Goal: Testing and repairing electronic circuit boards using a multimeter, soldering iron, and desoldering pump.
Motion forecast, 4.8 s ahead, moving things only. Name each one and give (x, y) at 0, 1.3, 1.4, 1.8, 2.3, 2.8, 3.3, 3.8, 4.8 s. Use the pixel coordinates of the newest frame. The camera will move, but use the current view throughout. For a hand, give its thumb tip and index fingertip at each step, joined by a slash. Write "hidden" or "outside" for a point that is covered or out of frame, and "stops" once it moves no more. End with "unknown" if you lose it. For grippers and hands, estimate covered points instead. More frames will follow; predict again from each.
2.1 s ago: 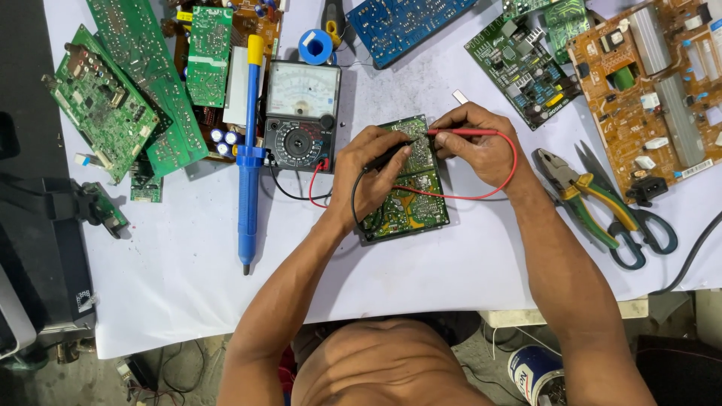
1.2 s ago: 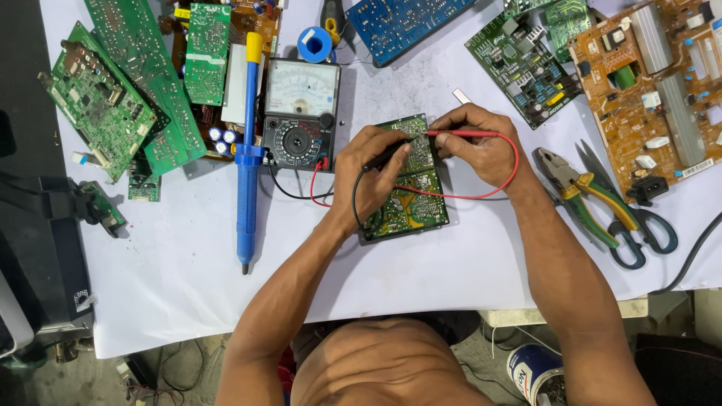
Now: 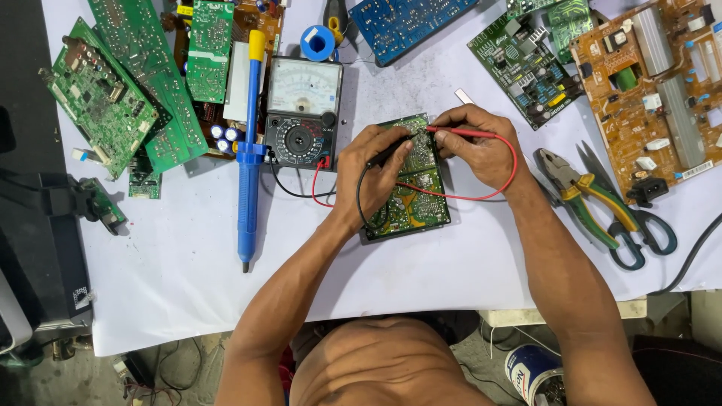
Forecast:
black multimeter probe: (387, 152) (386, 148) (383, 147) (384, 149) (384, 136) (380, 137) (381, 140) stops
left hand: (410, 139)/(410, 128) (407, 135)/(406, 126) (407, 134)/(405, 126) (408, 134)/(409, 123) (408, 125)/(407, 119) (404, 125)/(408, 120) (406, 130)/(409, 121) stops

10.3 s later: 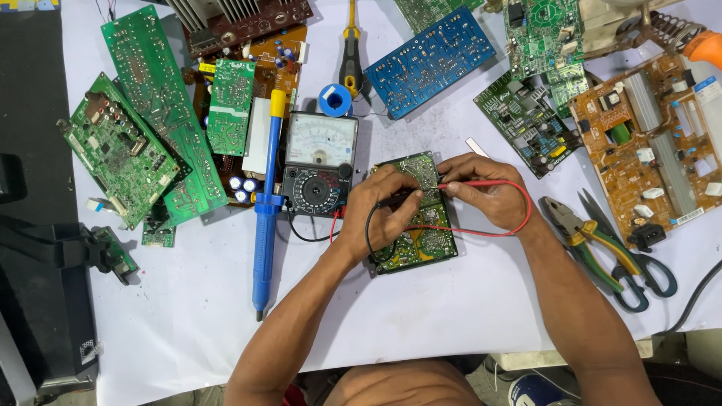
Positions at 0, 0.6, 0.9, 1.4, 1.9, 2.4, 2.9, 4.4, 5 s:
left hand: (420, 188)/(419, 188) (421, 189)/(418, 190) (422, 187)/(419, 188) (423, 187)/(421, 186) (422, 186)/(422, 184) (421, 185)/(420, 180) (417, 184)/(416, 180) (422, 173)/(420, 167) (419, 172)/(419, 168)
right hand: (449, 187)/(448, 182) (447, 190)/(446, 185) (447, 190)/(445, 184) (451, 181)/(448, 177) (452, 185)/(448, 176) (450, 185)/(449, 175) (446, 182)/(445, 172) (447, 171)/(445, 163) (449, 176)/(448, 168)

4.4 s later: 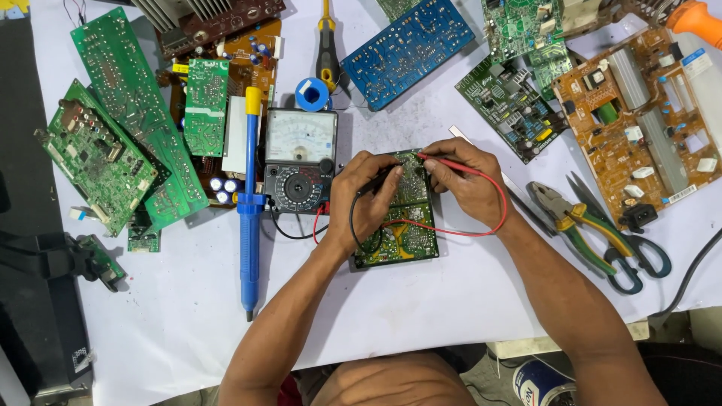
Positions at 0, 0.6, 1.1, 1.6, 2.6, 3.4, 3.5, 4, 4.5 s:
red multimeter probe: (450, 164) (451, 168) (448, 171) (445, 170) (441, 169) (440, 169) (440, 170) stops
right hand: (427, 162)/(426, 154) (430, 167)/(429, 159) (429, 169)/(427, 159) (425, 168)/(422, 158) (422, 169)/(419, 155) (420, 169)/(416, 154) (421, 169)/(416, 155) (420, 170)/(416, 155) (420, 175)/(417, 161)

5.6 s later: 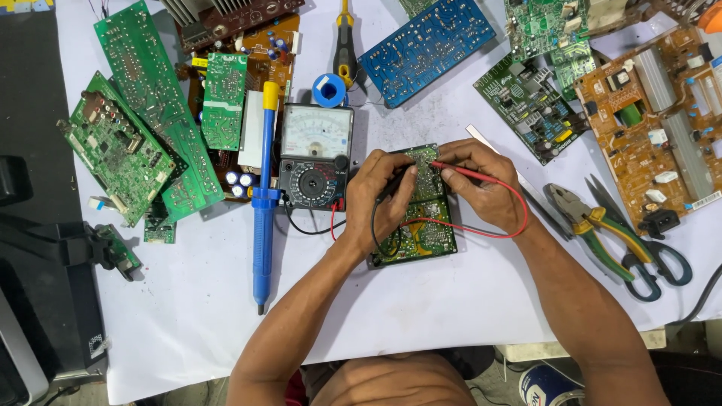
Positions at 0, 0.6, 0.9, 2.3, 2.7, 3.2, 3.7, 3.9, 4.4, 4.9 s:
left hand: (412, 165)/(411, 162) (415, 169)/(415, 165) (417, 168)/(417, 164) (425, 177)/(424, 173) (426, 178)/(425, 172) (424, 177)/(423, 172) stops

